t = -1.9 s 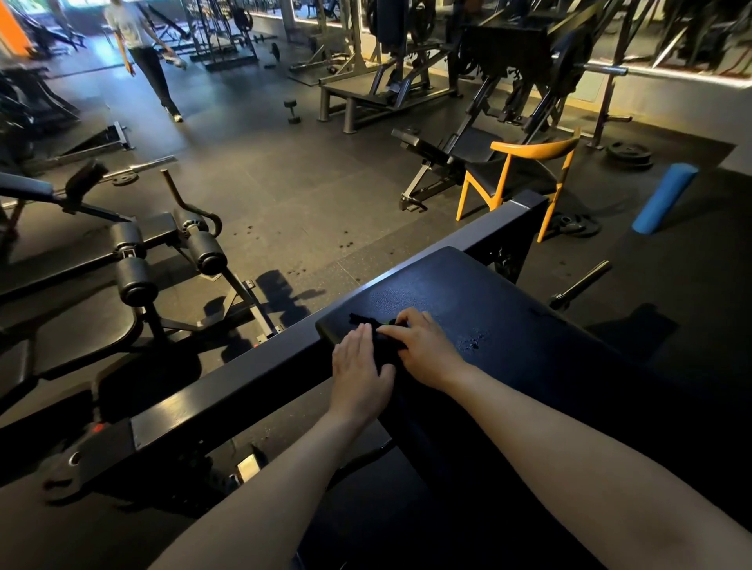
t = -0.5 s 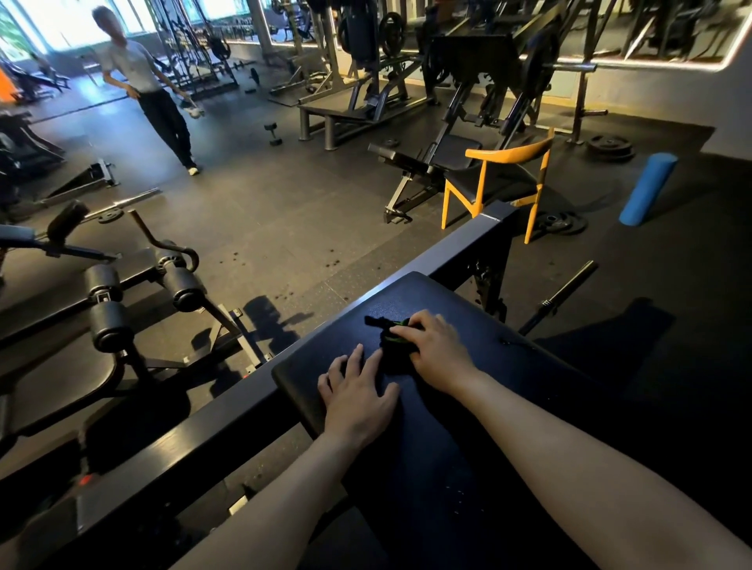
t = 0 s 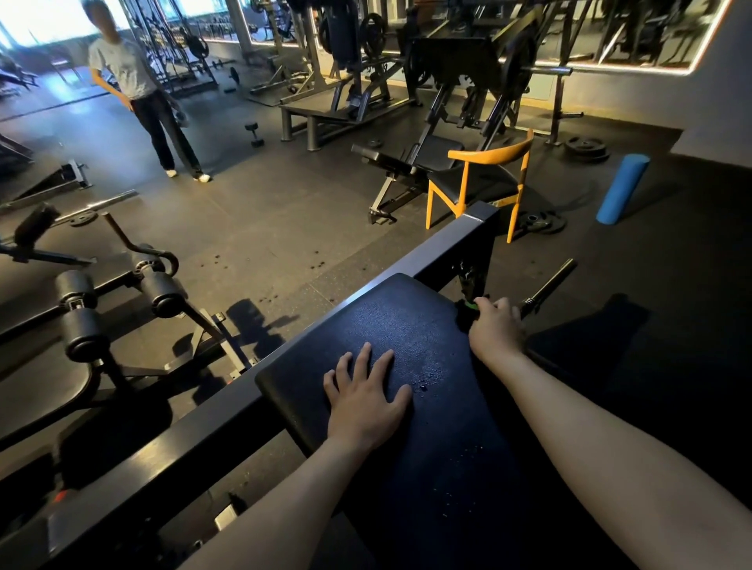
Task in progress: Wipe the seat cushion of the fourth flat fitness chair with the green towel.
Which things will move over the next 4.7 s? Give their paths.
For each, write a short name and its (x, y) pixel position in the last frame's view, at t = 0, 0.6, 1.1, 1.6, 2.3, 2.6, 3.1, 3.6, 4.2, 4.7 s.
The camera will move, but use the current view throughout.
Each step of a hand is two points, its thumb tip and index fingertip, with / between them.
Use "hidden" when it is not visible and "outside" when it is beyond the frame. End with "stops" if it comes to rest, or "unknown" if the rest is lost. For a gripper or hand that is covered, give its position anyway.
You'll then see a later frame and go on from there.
green and black towel: (469, 313) (466, 324) (451, 331) (409, 343) (481, 321) (463, 348) (476, 335) (423, 360) (386, 373) (360, 385)
left hand: (406, 383)/(388, 349) (408, 383)/(392, 349) (408, 384)/(393, 349) (406, 382)/(380, 340) (407, 384)/(389, 344) (408, 384)/(389, 344) (408, 384)/(388, 345) (398, 398)/(381, 347) (373, 414)/(351, 363) (338, 436)/(319, 374)
right hand: (484, 320)/(478, 300) (479, 337)/(474, 311) (467, 340)/(453, 318) (432, 353)/(412, 340) (498, 336)/(482, 312) (479, 355)/(467, 338) (492, 352)/(483, 318) (432, 368)/(421, 345) (394, 379)/(382, 356) (366, 398)/(357, 376)

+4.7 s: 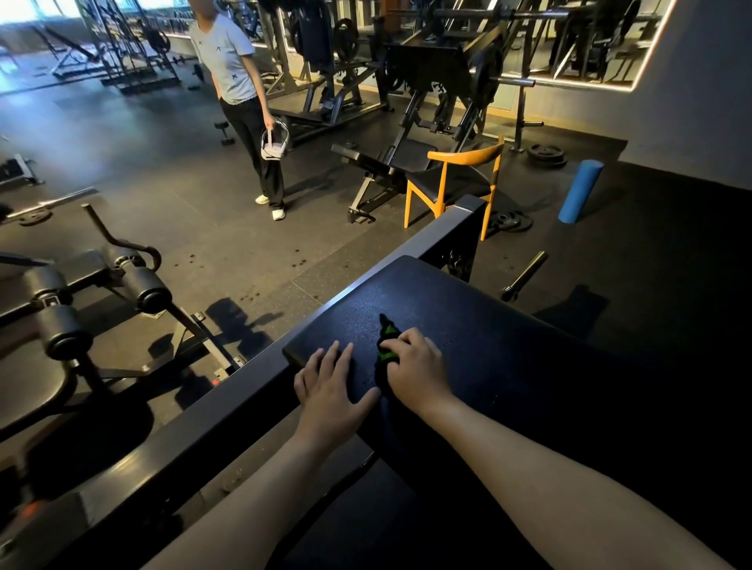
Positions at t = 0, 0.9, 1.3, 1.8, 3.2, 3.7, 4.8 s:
green and black towel: (388, 348) (371, 325) (326, 368) (335, 364) (308, 376) (306, 390) (365, 435)
left hand: (377, 388)/(349, 340) (360, 407)/(313, 353) (356, 409)/(308, 355) (355, 413)/(310, 355) (310, 379)/(300, 360) (313, 394)/(300, 377) (365, 444)/(364, 427)
right hand: (395, 357)/(383, 340) (385, 335)/(374, 312) (348, 377)/(325, 366) (345, 384)/(332, 373) (345, 387)/(341, 373) (359, 397)/(348, 389) (396, 427)/(385, 419)

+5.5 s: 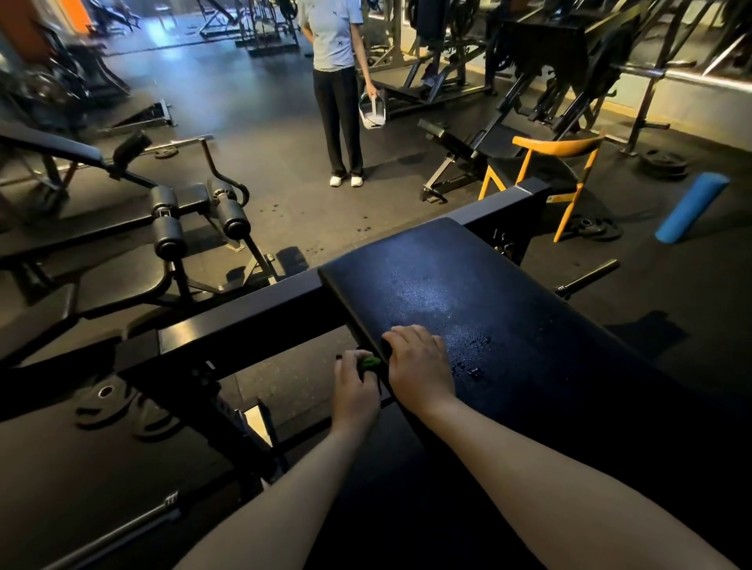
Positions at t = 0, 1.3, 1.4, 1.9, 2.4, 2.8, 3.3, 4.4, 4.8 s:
green and black towel: (369, 363) (363, 330) (358, 333) (376, 319) (420, 297) (411, 305) (412, 302) (477, 288) (549, 283)
left hand: (370, 367)/(374, 358) (366, 351)/(361, 310) (365, 356)/(360, 311) (361, 332)/(369, 308) (382, 336)/(364, 306) (392, 336)/(384, 302) (392, 337)/(385, 304) (461, 322)/(461, 294) (465, 325)/(466, 301)
right hand: (395, 353)/(385, 341) (358, 337)/(360, 312) (365, 336)/(358, 313) (377, 337)/(370, 312) (426, 304)/(423, 291) (417, 313)/(407, 299) (416, 312)/(410, 291) (481, 293)/(475, 279) (547, 291)/(549, 281)

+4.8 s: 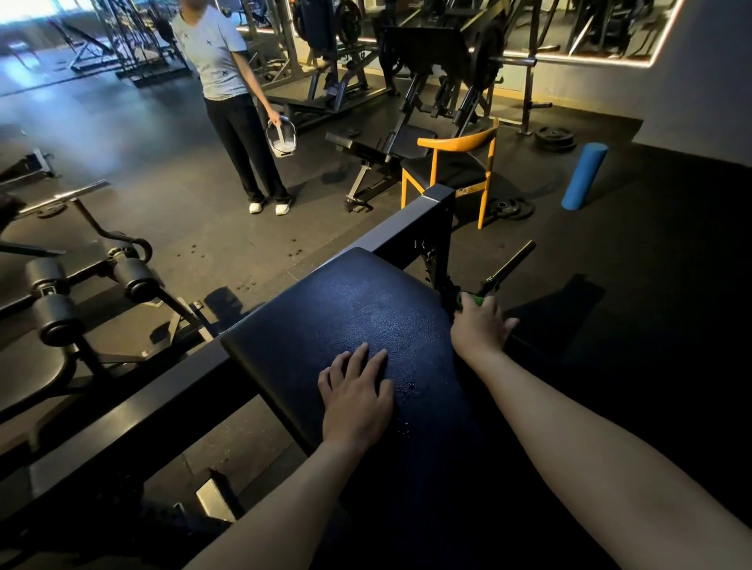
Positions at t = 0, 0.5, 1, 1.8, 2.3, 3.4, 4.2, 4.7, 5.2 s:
green and black towel: (463, 302) (406, 322) (416, 326) (404, 338) (468, 319) (463, 321) (444, 336) (380, 368) (365, 373)
left hand: (384, 375)/(382, 346) (388, 377)/(382, 344) (395, 379)/(387, 346) (401, 385)/(392, 350) (400, 383)/(392, 352) (402, 387)/(394, 352) (360, 411)/(342, 372) (356, 418)/(338, 376) (329, 430)/(305, 392)
right hand: (462, 312)/(463, 299) (416, 330)/(411, 314) (420, 335)/(424, 325) (412, 348)/(410, 334) (471, 338)/(471, 320) (473, 333)/(470, 313) (454, 351)/(450, 328) (392, 374)/(380, 352) (369, 393)/(363, 377)

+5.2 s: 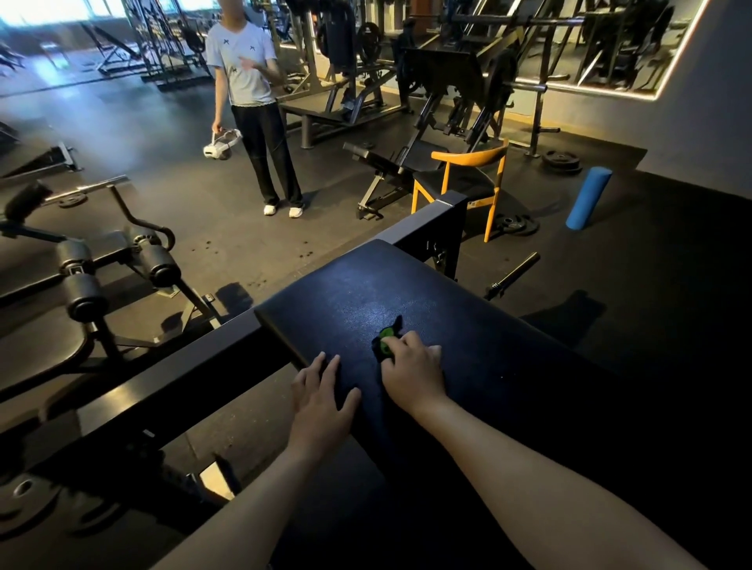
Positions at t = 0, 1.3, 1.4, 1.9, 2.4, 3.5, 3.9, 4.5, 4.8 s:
green and black towel: (387, 341) (358, 353) (342, 365) (323, 340) (323, 376) (312, 385) (347, 427) (346, 417) (354, 429)
left hand: (354, 386)/(333, 354) (343, 403)/(317, 355) (339, 400)/(312, 355) (324, 402)/(293, 354) (319, 398)/(315, 365) (315, 398)/(311, 376) (336, 455)/(351, 420) (340, 444)/(344, 414) (343, 452)/(349, 418)
right hand: (390, 358)/(384, 345) (362, 366)/(357, 356) (346, 377)/(341, 366) (329, 354)/(321, 342) (329, 379)/(330, 356) (365, 400)/(362, 391) (373, 411)/(365, 403) (374, 412)/(368, 404) (383, 421)/(371, 412)

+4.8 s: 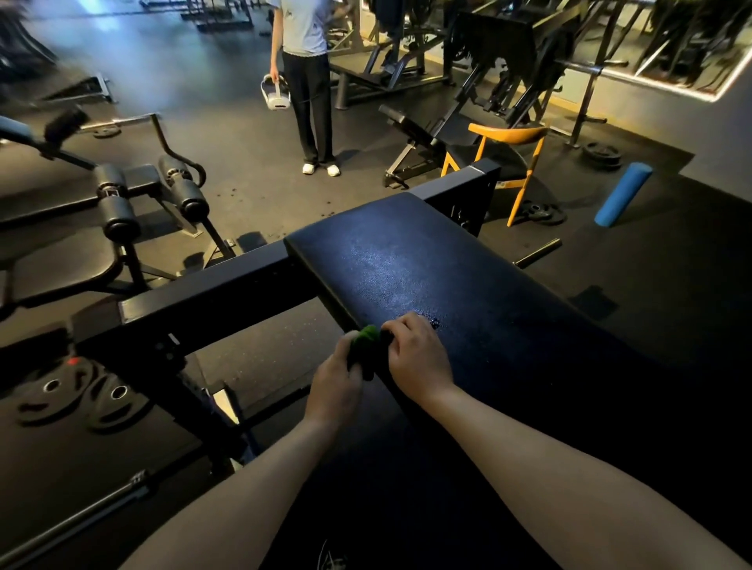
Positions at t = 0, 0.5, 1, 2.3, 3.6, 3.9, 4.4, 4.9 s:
green and black towel: (369, 346) (370, 348) (355, 335) (365, 314) (396, 303) (402, 315) (393, 323) (441, 299)
left hand: (357, 364)/(366, 335) (367, 367)/(368, 347) (361, 348)/(354, 332) (372, 355)/(346, 311) (389, 350)/(355, 316) (386, 348)/(369, 314) (385, 347)/(369, 314) (399, 349)/(386, 313)
right hand: (396, 342)/(386, 334) (395, 346)/(387, 338) (399, 352)/(390, 344) (368, 332)/(352, 319) (400, 317)/(382, 297) (417, 328)/(396, 311) (402, 338)/(384, 319) (450, 307)/(437, 289)

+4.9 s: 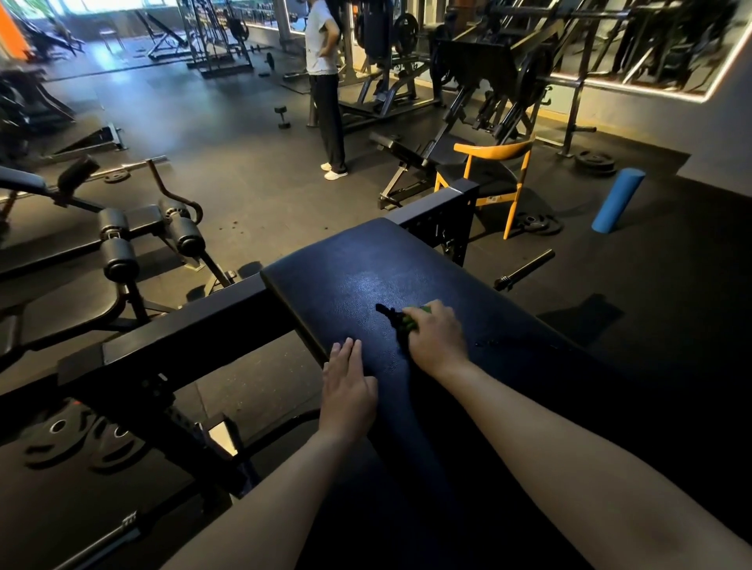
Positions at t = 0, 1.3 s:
green and black towel: (405, 322) (452, 306)
left hand: (364, 375)/(352, 340) (441, 349)/(420, 312)
right hand: (414, 330)/(402, 312) (466, 310)/(452, 294)

